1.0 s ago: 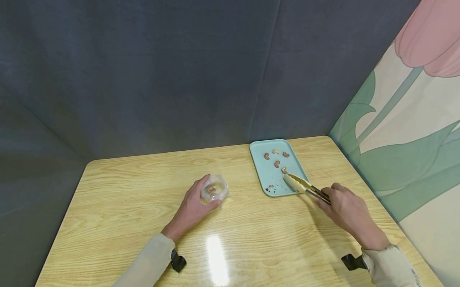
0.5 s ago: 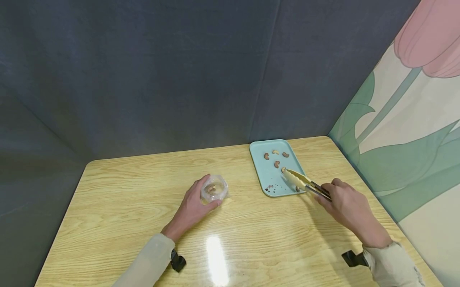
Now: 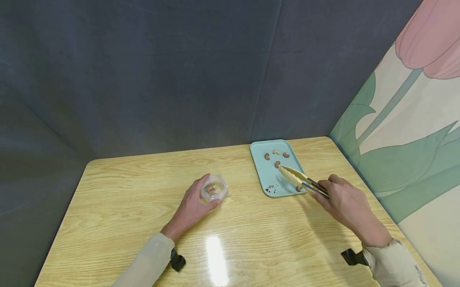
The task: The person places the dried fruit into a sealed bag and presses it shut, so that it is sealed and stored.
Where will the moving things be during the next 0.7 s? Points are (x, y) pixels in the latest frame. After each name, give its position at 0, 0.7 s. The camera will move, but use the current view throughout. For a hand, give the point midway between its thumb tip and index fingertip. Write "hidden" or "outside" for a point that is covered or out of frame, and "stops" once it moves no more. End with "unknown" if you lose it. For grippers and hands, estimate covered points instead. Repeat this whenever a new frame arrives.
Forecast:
yellow-tipped metal tongs: (304, 180) (291, 179)
cashew nut: (283, 168) (269, 166)
right hand: (322, 195) (310, 190)

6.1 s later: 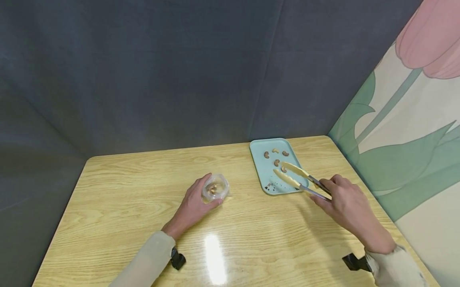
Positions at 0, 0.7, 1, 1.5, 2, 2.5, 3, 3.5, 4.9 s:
yellow-tipped metal tongs: (304, 182) (305, 181) (305, 181) (302, 182) (301, 181) (301, 181) (303, 180) (302, 177) (278, 179)
cashew nut: (283, 169) (283, 169) (283, 169) (283, 169) (283, 169) (284, 168) (284, 167) (281, 163) (254, 165)
right hand: (322, 194) (323, 191) (321, 192) (318, 192) (316, 193) (316, 194) (318, 193) (318, 188) (294, 189)

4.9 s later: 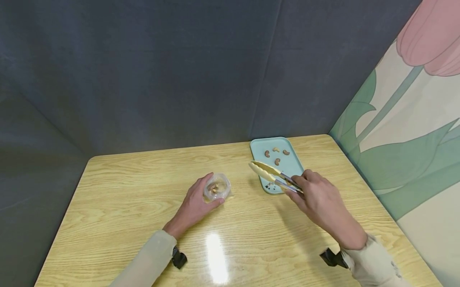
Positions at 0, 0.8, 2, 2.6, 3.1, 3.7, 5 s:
yellow-tipped metal tongs: (278, 178) (257, 187) (245, 192) (245, 192) (250, 189) (262, 187) (294, 179)
cashew nut: (254, 163) (231, 174) (220, 181) (219, 183) stops
right hand: (294, 188) (273, 194) (263, 200) (263, 199) (268, 196) (278, 194) (310, 190)

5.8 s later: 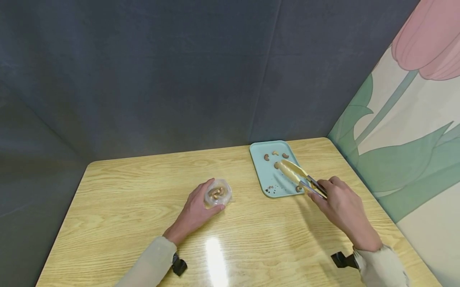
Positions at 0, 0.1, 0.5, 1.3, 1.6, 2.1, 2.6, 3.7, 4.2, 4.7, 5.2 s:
yellow-tipped metal tongs: (303, 180) (303, 180) (299, 180) (295, 177) (294, 175) (293, 175) (294, 175) (298, 178) (297, 179) (296, 178) (294, 178)
right hand: (317, 189) (316, 189) (314, 190) (309, 189) (307, 188) (306, 188) (307, 188) (311, 189) (311, 191) (310, 189) (308, 188)

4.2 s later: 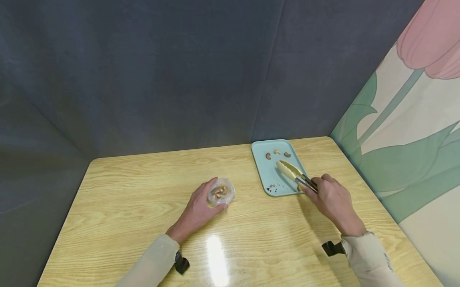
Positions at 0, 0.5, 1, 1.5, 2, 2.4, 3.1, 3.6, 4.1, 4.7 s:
yellow-tipped metal tongs: (299, 178) (298, 177) (295, 177) (290, 178) (281, 181) (273, 185) (259, 195) (253, 198) stops
cashew nut: (280, 163) (278, 162) (275, 161) (268, 161) (258, 163) (248, 168) (234, 179) (229, 184) (227, 186) (224, 192)
right hand: (313, 190) (312, 189) (310, 187) (305, 188) (298, 192) (288, 196) (275, 204) (271, 206) stops

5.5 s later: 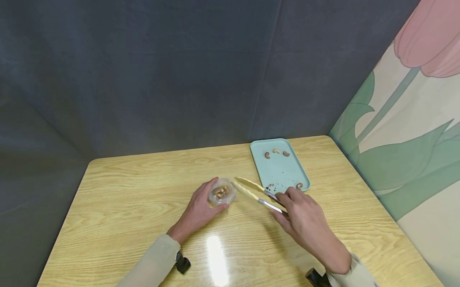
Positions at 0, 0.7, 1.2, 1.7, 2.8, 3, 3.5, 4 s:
yellow-tipped metal tongs: (262, 196) (285, 197) (307, 197) (318, 199) (318, 198) (318, 198) (316, 197) (312, 197)
right hand: (277, 206) (300, 209) (322, 210) (333, 212) (333, 210) (333, 211) (331, 214) (328, 213)

